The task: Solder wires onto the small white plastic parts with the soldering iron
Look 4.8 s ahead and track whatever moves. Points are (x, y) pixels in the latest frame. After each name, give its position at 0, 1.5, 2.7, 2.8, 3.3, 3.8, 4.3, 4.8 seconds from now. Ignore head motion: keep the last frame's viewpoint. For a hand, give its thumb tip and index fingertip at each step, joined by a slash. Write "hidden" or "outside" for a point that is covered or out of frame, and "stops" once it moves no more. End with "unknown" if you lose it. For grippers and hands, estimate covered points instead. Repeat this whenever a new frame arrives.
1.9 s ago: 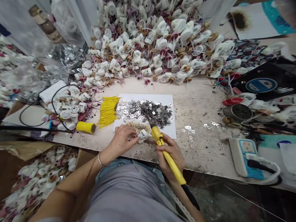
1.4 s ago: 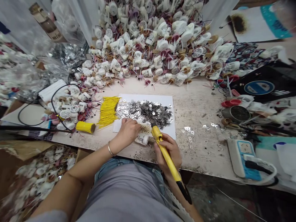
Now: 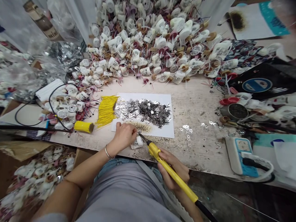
yellow soldering iron: (166, 166) (151, 143) (171, 169) (169, 167) (167, 167) (160, 159) (155, 151) (155, 142)
small white plastic part with wires: (137, 142) (135, 141) (135, 142) (135, 142) (135, 143) (135, 143) (136, 142) (141, 135)
left hand: (134, 132)/(135, 135) (130, 131)/(131, 133) (140, 127)/(140, 131) (140, 127)/(140, 131) (140, 127)/(139, 131) (138, 129)/(136, 129) (140, 125)/(142, 125) (130, 144)/(134, 143)
right hand: (161, 163)/(161, 154) (143, 138)/(144, 139) (165, 163)/(165, 156) (165, 162)/(165, 155) (161, 161)/(159, 153) unknown

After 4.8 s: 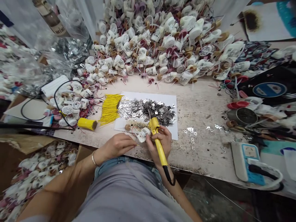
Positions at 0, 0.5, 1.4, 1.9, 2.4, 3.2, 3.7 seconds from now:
yellow soldering iron: (158, 142) (154, 145) (166, 178) (163, 178) (159, 154) (156, 147) (165, 148)
small white plastic part with wires: (144, 134) (141, 133) (141, 133) (141, 133) (140, 134) (65, 156) hidden
left hand: (133, 143)/(137, 143) (139, 136)/(140, 138) (136, 138)/(137, 140) (136, 138)/(137, 141) (135, 138)/(137, 141) (69, 156)/(65, 159) (133, 130)/(134, 124)
right hand: (148, 135)/(152, 138) (146, 137)/(146, 141) (163, 177)/(159, 167) (162, 176)/(157, 167) (150, 146)/(149, 147) (145, 138)/(148, 142) (153, 139)/(155, 145)

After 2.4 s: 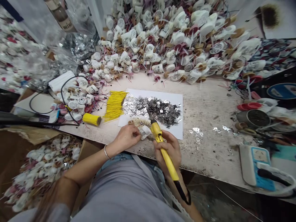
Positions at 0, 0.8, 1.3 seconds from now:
yellow soldering iron: (164, 152) (161, 145) (170, 146)
small white plastic part with wires: (144, 131) (71, 149) hidden
left hand: (139, 135)/(141, 139) (74, 149)/(70, 152) (138, 127)/(139, 121)
right hand: (155, 143)/(154, 144) (150, 135)/(153, 139) (158, 137)/(160, 143)

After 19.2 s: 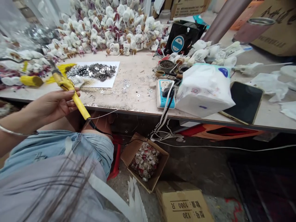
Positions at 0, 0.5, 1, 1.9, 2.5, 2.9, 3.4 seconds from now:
yellow soldering iron: (72, 93) (73, 77) (75, 73) (80, 65) (90, 70) (80, 75) (75, 76)
small white plastic part with wires: hidden hidden hidden (47, 70) (75, 83) (69, 75) (61, 67)
empty printed cardboard box: (184, 204) (164, 185) (154, 176) hidden hidden hidden hidden
left hand: (74, 95)/(79, 89) (72, 79)/(75, 73) unknown

